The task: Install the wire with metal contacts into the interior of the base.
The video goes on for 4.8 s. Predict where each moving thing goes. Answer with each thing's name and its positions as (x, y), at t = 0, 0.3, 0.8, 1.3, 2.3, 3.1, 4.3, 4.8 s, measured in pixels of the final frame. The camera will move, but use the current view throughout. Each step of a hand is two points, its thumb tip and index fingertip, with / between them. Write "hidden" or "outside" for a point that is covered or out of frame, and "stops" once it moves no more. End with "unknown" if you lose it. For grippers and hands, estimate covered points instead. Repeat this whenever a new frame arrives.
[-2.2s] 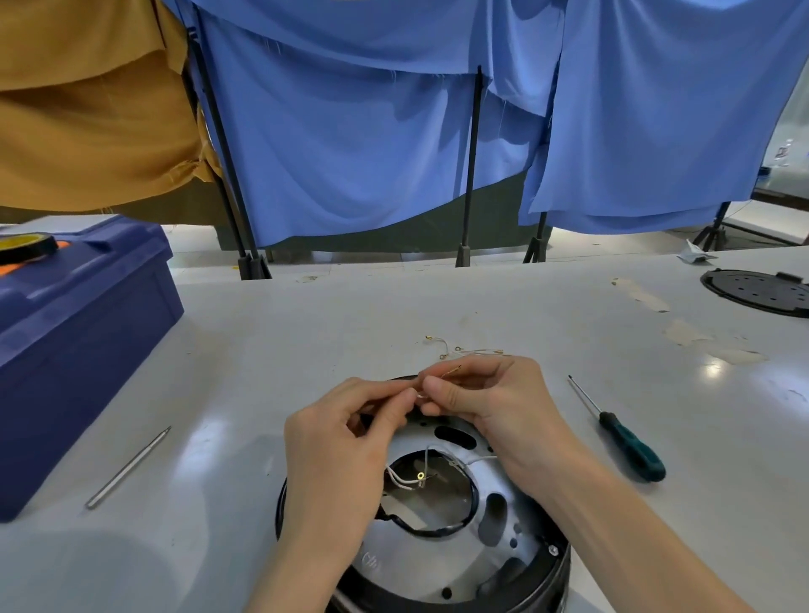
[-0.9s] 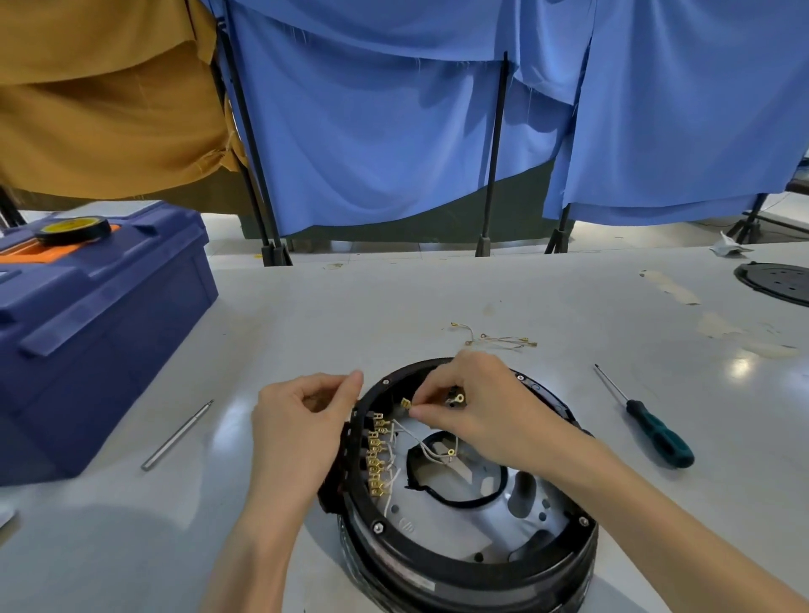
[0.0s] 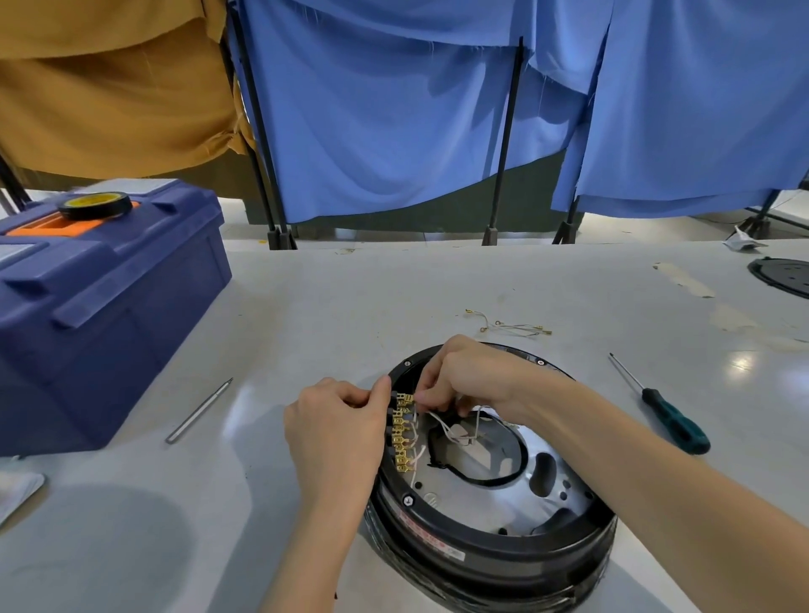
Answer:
round black cooker base: (490, 470) (490, 470) (488, 473) (486, 473) (487, 462) (489, 466) (478, 446) (478, 443)
white wire with brass contacts: (417, 403) (418, 403) (418, 403) (412, 403) (438, 390) (411, 400) (435, 390) (435, 390)
white wire with brass contacts: (523, 329) (523, 329) (523, 329) (523, 329) (523, 329) (523, 329) (533, 331) (525, 307)
left hand: (384, 370)/(387, 405) (384, 370)/(387, 409) (383, 372)/(385, 411) (383, 371)/(385, 408) (381, 370)/(378, 399) (383, 369)/(380, 402) (424, 359)/(432, 345) (426, 350)/(434, 337)
right hand: (428, 404)/(422, 408) (427, 401)/(421, 406) (432, 402)/(424, 406) (421, 388)/(408, 389) (452, 362)/(455, 368) (416, 394)/(412, 392) (525, 360)/(520, 361) (527, 322)/(526, 326)

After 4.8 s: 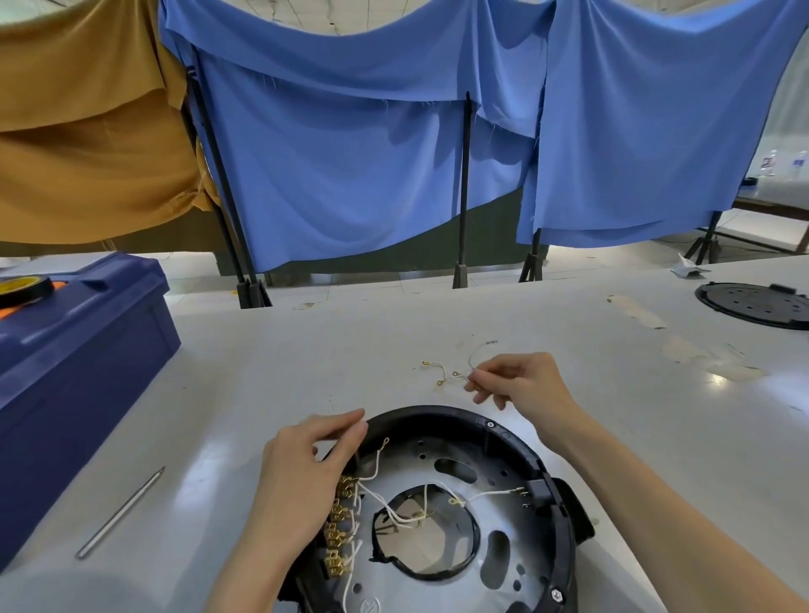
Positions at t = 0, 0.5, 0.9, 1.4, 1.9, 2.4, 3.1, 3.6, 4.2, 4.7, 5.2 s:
round black cooker base: (430, 521) (434, 549) (434, 549) (434, 549) (437, 562) (437, 568) stops
white wire with brass contacts: (471, 361) (395, 403) (402, 413) (389, 446) (373, 497) (363, 500) (361, 503) (359, 500) (362, 492) (355, 513) (355, 512)
left hand: (363, 424)/(371, 409) (398, 424)/(394, 421) (358, 438)/(368, 430) (348, 440)/(360, 437) (306, 471)/(308, 505) (303, 485)/(304, 531) (300, 493)/(297, 546) (302, 493)/(298, 549) (302, 490)/(305, 541) (314, 496)/(306, 542) (313, 504)/(302, 552)
right hand: (475, 378)/(473, 383) (396, 411)/(389, 419) (410, 366)/(381, 447) (393, 462)/(387, 457) (375, 507)/(372, 501) (363, 497)/(359, 497) (368, 489)/(358, 495) (368, 466)/(359, 460) (357, 488)/(367, 448) (335, 522)/(336, 512) (350, 519)/(346, 522)

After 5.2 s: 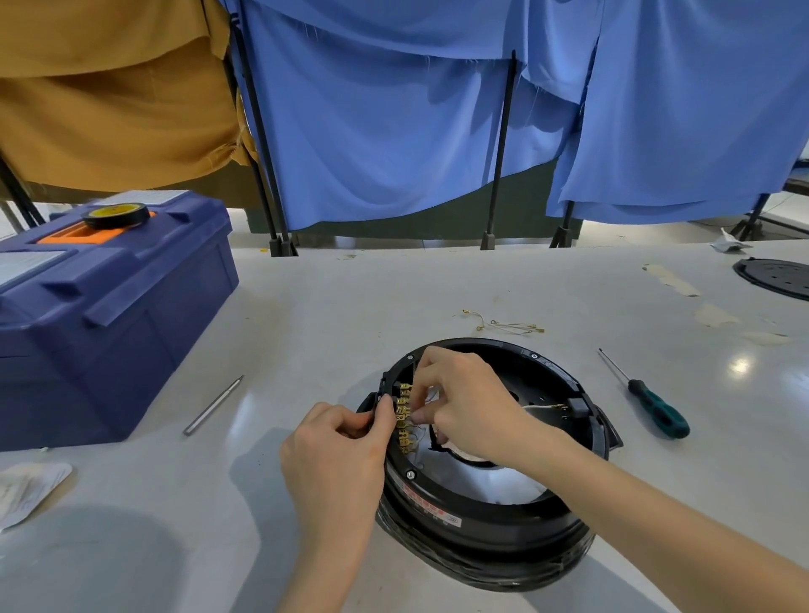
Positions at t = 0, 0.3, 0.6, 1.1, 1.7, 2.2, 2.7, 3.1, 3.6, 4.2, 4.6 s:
round black cooker base: (490, 459) (491, 458) (490, 458) (490, 457) (491, 457) (491, 457) (485, 459) (478, 449) (475, 440) (477, 440) (478, 450)
white wire with brass contacts: (417, 412) (418, 414) (417, 413) (416, 413) (415, 412) (414, 413) (411, 414) (437, 390) stops
long white wire with brass contact: (480, 319) (480, 319) (480, 319) (480, 319) (480, 319) (480, 319) (480, 319) (480, 319) (485, 319) (496, 297) (455, 313)
left hand: (388, 398)/(381, 431) (386, 398)/(380, 438) (384, 400)/(379, 440) (383, 397)/(381, 438) (383, 397)/(381, 437) (382, 397)/(380, 438) (388, 400)/(380, 444) (408, 350)/(406, 367) (412, 368)/(422, 354) (412, 366)/(422, 350) (427, 336)/(385, 290)
right hand: (415, 416)/(414, 415) (405, 418)/(413, 418) (413, 414)/(407, 411) (431, 416)/(420, 414) (435, 412)/(423, 413) (420, 408)/(414, 406) (409, 406)/(407, 410) (515, 322)/(518, 325) (528, 329)/(521, 323) (526, 308)/(524, 312) (484, 319)/(489, 314)

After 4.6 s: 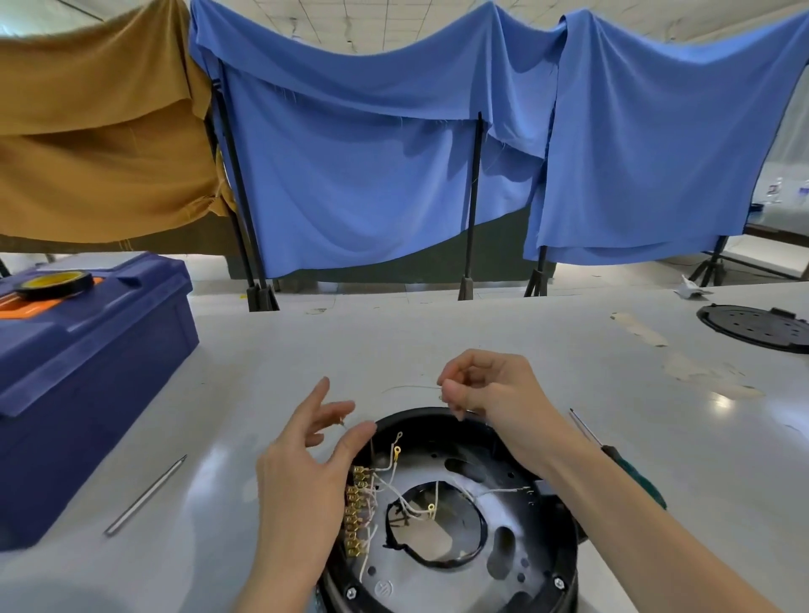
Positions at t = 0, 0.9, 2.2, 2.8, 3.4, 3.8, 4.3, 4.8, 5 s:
round black cooker base: (446, 518) (446, 518) (446, 518) (446, 518) (452, 535) (455, 537) (453, 539) (451, 544) (446, 548)
long white wire with brass contact: (407, 388) (392, 384) (377, 474) (373, 497) (374, 538) (363, 541) (360, 544) (355, 551) (373, 492)
left hand: (373, 418)/(330, 366) (347, 406)/(345, 396) (371, 444)/(377, 466) (367, 461)/(370, 486) (323, 496)/(323, 511) (320, 531)/(322, 569) (320, 532)/(313, 587) (318, 532)/(306, 601) (313, 517)/(302, 571)
right hand: (440, 392)/(443, 389) (457, 388)/(444, 387) (399, 459)/(386, 472) (397, 480)/(379, 490) (377, 530)/(382, 536) (372, 524)/(369, 532) (376, 522)/(372, 536) (358, 526)/(359, 539) (389, 464)/(391, 465)

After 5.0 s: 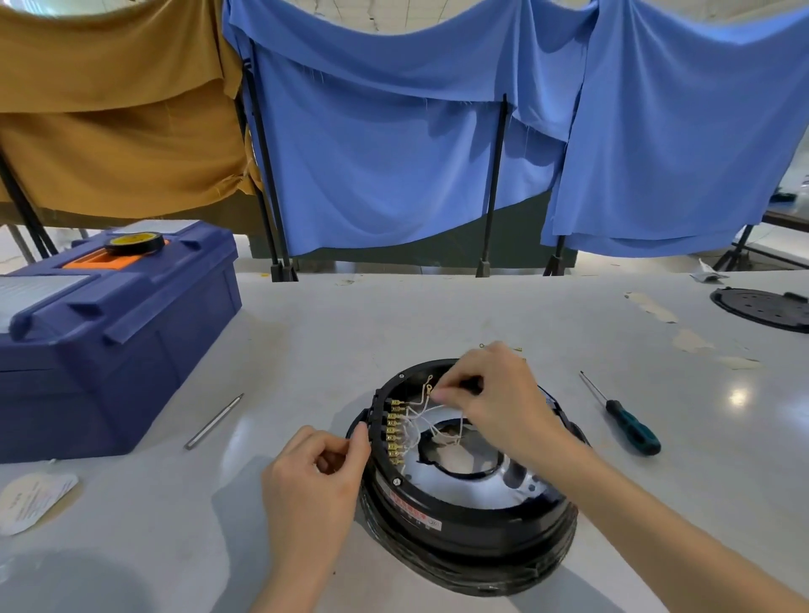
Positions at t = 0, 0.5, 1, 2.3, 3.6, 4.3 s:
round black cooker base: (468, 473) (455, 460) (427, 448) (427, 447) (427, 447) (429, 458)
short white wire with ring terminal: (501, 355) (501, 355) (496, 343) (449, 349) (470, 352) (510, 402)
left hand: (364, 430)/(358, 466) (400, 374)/(398, 352) (373, 367)/(386, 348) (414, 368)/(429, 382) (457, 361)/(463, 367) (496, 409)/(493, 416)
right hand: (426, 392)/(428, 394) (502, 377)/(477, 360) (497, 350)/(484, 349) (450, 381)/(450, 363) (465, 363)/(456, 371) (487, 369)/(472, 366)

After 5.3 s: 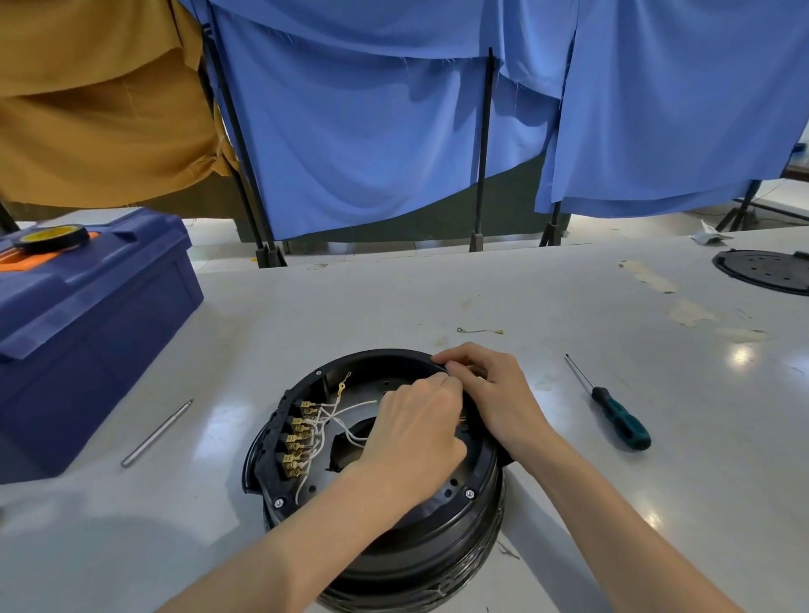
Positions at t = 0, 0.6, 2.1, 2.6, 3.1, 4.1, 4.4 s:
round black cooker base: (379, 475) (379, 475) (375, 441) (377, 465) (378, 472) stops
short white wire with ring terminal: hidden (462, 424) (408, 413) (408, 413) (408, 413) hidden hidden
short white wire with ring terminal: (480, 331) (480, 331) (417, 324) (414, 407) (451, 421) stops
left hand: (439, 416)/(452, 407) (454, 410)/(459, 412) (397, 345)/(400, 302) (405, 401)/(415, 406) (447, 426)/(455, 433) (450, 422)/(456, 430) (450, 419)/(452, 424)
right hand: (452, 365)/(432, 364) (454, 364)/(433, 362) (429, 327)/(432, 323) (447, 357)/(427, 360) (461, 369)/(440, 362) (457, 377)/(441, 373) (456, 378)/(440, 377)

